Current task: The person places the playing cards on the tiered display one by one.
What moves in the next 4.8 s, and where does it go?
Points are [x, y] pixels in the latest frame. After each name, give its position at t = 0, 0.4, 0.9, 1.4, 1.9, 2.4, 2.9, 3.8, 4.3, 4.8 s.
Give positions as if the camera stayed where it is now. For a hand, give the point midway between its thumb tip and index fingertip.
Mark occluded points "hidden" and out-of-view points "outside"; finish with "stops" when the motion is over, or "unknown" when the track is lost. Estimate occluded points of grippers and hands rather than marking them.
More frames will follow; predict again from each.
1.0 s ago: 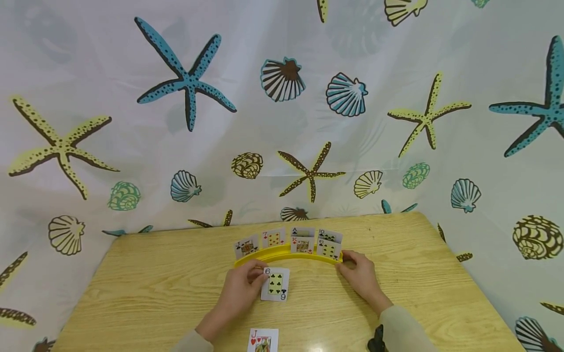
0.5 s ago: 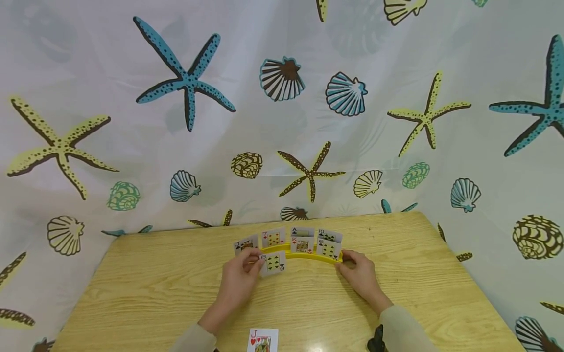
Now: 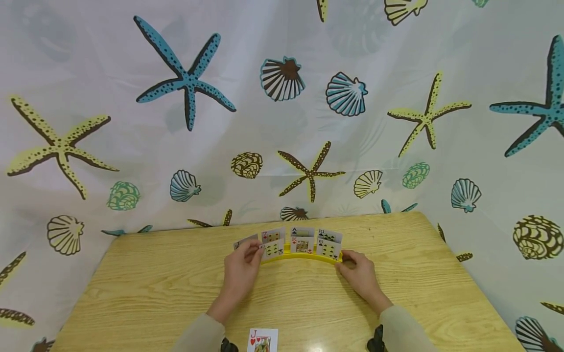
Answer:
left hand: [252, 240] [254, 240] [254, 241] [254, 241] [255, 239] [253, 243] [250, 261] [242, 312] [243, 318] [241, 321]

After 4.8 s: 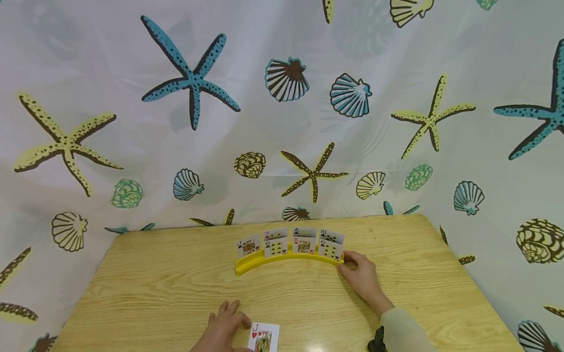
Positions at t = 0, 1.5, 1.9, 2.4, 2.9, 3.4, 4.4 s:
jack of hearts playing card: [263, 341] [258, 321] [249, 284] [246, 264] [249, 254] [250, 257] hidden
left hand: [243, 320] [236, 294] [228, 268] [226, 252] [230, 247] [232, 247] unknown

